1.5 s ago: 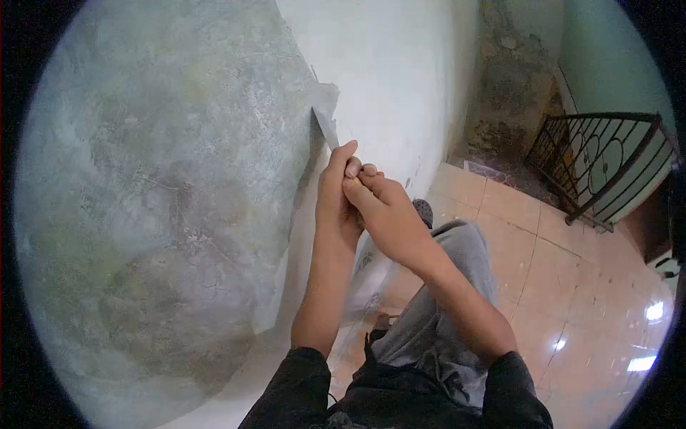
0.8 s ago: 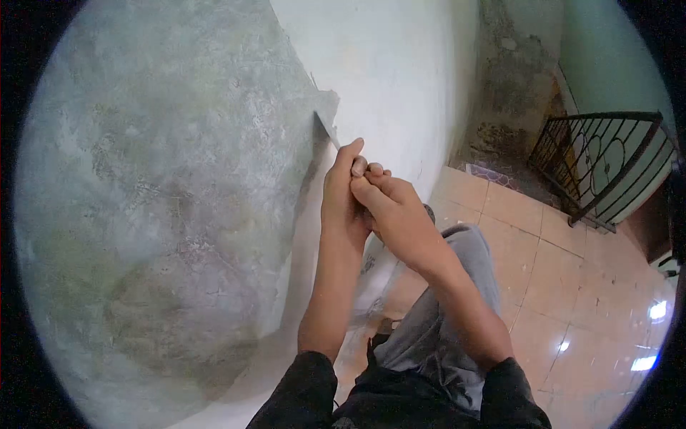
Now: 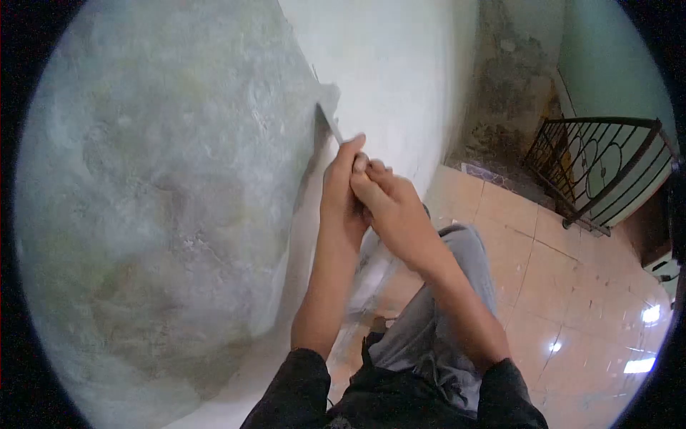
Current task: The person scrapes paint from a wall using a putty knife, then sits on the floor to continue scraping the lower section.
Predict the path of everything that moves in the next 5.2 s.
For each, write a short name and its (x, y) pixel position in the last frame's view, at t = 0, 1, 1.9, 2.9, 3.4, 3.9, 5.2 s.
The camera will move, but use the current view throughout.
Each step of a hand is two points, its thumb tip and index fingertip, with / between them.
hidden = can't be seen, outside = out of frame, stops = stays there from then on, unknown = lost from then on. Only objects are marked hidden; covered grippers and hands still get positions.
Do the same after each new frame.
putty knife with yellow wooden handle: (343, 146) (340, 144) (382, 285) (437, 339) (486, 317) (494, 306) (342, 143)
left hand: (354, 134)/(352, 169) (361, 142)/(354, 173) (386, 270)/(402, 278) (446, 346)/(443, 323) (491, 322)/(487, 318) (503, 312)/(508, 294) (333, 152)/(368, 169)
right hand: (357, 176)/(353, 196) (358, 182)/(354, 203) (390, 309)/(389, 317) (430, 368)/(427, 367) (487, 345)/(486, 325) (491, 334)/(499, 308) (355, 174)/(350, 153)

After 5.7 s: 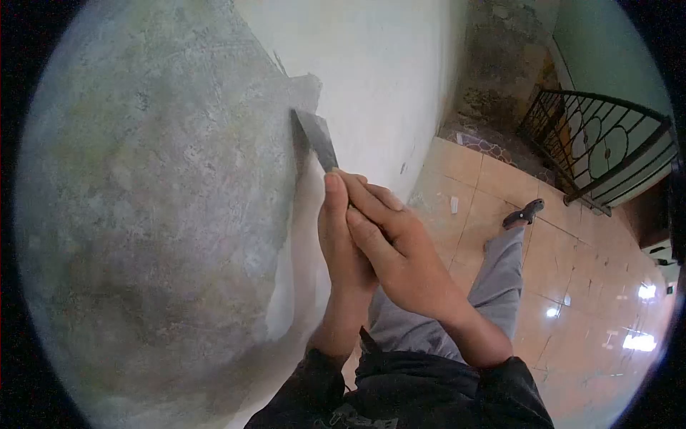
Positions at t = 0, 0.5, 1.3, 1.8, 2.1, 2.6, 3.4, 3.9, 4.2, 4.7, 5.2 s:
putty knife with yellow wooden handle: (333, 169) (347, 165) (372, 218) (349, 185) (354, 188) (342, 175) (334, 157) (341, 146) (333, 153) (326, 139) (333, 133)
left hand: (316, 181)/(366, 194) (331, 171)/(380, 186) (350, 225)/(410, 229) (329, 190)/(387, 217) (335, 190)/(387, 209) (326, 181)/(373, 191) (322, 159)/(360, 175) (323, 153)/(362, 178) (321, 154)/(357, 181) (308, 141)/(354, 158) (321, 141)/(367, 161)
right hand: (359, 229)/(345, 185) (373, 213)/(352, 175) (412, 281)/(388, 222) (381, 242)/(359, 193) (391, 248)/(370, 191) (372, 238)/(352, 190) (361, 202)/(344, 168) (362, 186)/(345, 150) (360, 192)/(343, 155) (348, 185)/(333, 153) (358, 175)/(340, 148)

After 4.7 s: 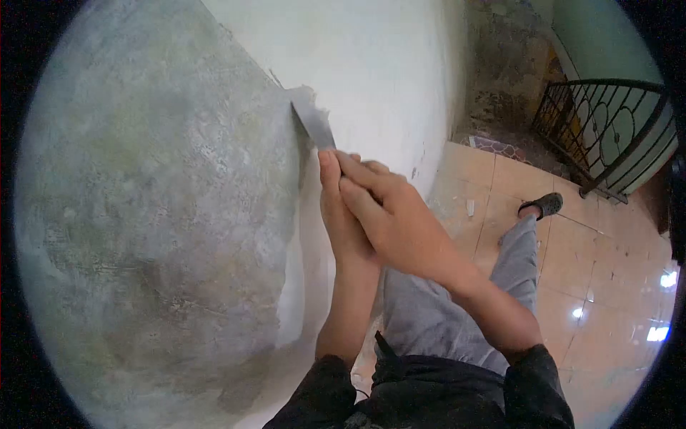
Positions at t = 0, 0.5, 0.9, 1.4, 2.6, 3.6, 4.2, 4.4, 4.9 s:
right hand: (350, 190)/(337, 162) (358, 180)/(342, 157) (354, 187)/(339, 162) (359, 181)/(341, 157) (360, 181)/(344, 156) (355, 178)/(339, 158) (359, 175)/(340, 152) (357, 174)/(340, 154) (364, 171)/(340, 151)

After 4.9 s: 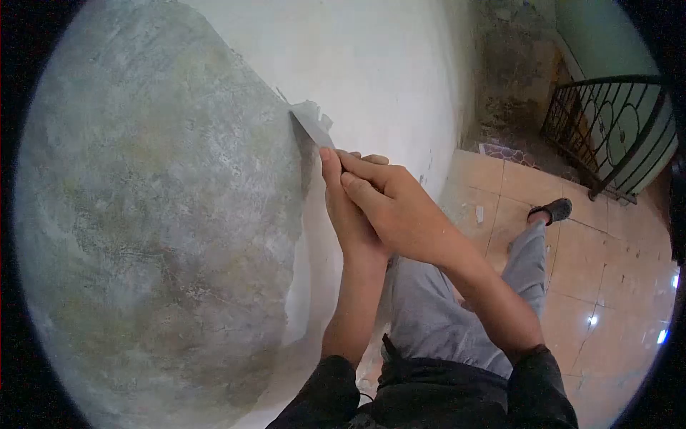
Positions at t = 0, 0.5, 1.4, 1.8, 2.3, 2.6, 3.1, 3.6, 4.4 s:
left hand: (314, 152)/(359, 166) (315, 158)/(361, 167) (321, 152)/(363, 174) (323, 150)/(365, 165) (327, 152)/(370, 167) (321, 155)/(369, 170) (323, 162)/(360, 181) (324, 160)/(365, 177) (327, 148)/(365, 168)

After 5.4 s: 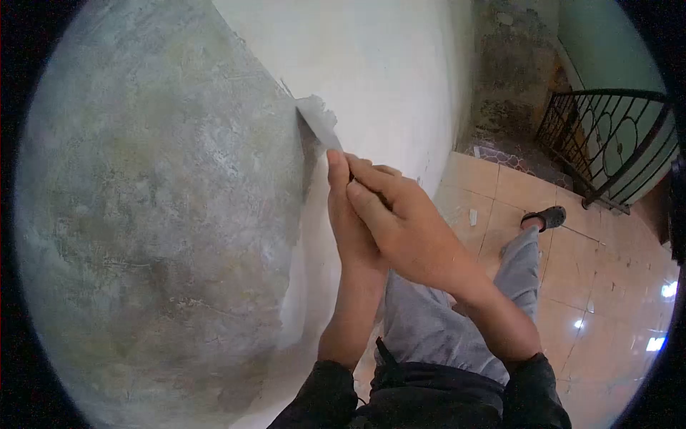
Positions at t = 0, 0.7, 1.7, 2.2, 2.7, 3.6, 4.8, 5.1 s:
putty knife with yellow wooden handle: (337, 150) (336, 140) (511, 308) (518, 320) (486, 304) (440, 296) (377, 151) (396, 143)
left hand: (325, 153)/(365, 175) (317, 146)/(362, 153) (457, 289)/(461, 290) (475, 305)/(480, 302) (463, 302)/(471, 296) (446, 283)/(459, 279) (392, 140)/(382, 124) (408, 139)/(396, 109)
right hand: (358, 187)/(345, 164) (351, 173)/(337, 157) (518, 313)/(509, 318) (528, 323)/(512, 319) (502, 306)/(490, 319) (453, 304)/(444, 320) (411, 163)/(415, 221) (437, 159)/(431, 222)

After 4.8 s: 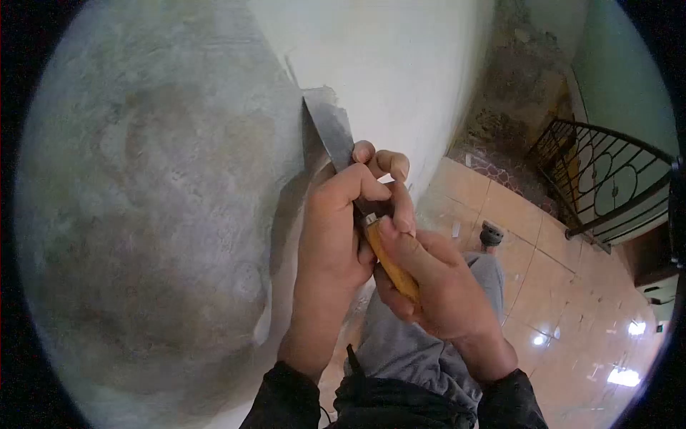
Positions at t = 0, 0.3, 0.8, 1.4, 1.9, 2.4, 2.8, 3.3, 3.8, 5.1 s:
putty knife with yellow wooden handle: (360, 197) (380, 201) (362, 193) (342, 207) (339, 202) (342, 206) (330, 197) (337, 190) (406, 297) (398, 323)
left hand: (379, 186)/(371, 163) (395, 198)/(389, 156) (380, 175)/(379, 142) (355, 189)/(346, 163) (352, 184)/(342, 163) (353, 182)/(341, 159) (339, 162)/(338, 146) (352, 170)/(339, 145) (414, 289)/(420, 291) (411, 318)/(415, 311)
right hand: (393, 219)/(387, 277) (421, 229)/(400, 288) (395, 218)/(384, 274) (367, 223)/(363, 270) (365, 221)/(358, 259) (369, 227)/(372, 274) (352, 208)/(354, 263) (360, 202)/(349, 240) (423, 306)/(410, 312) (401, 340)/(402, 341)

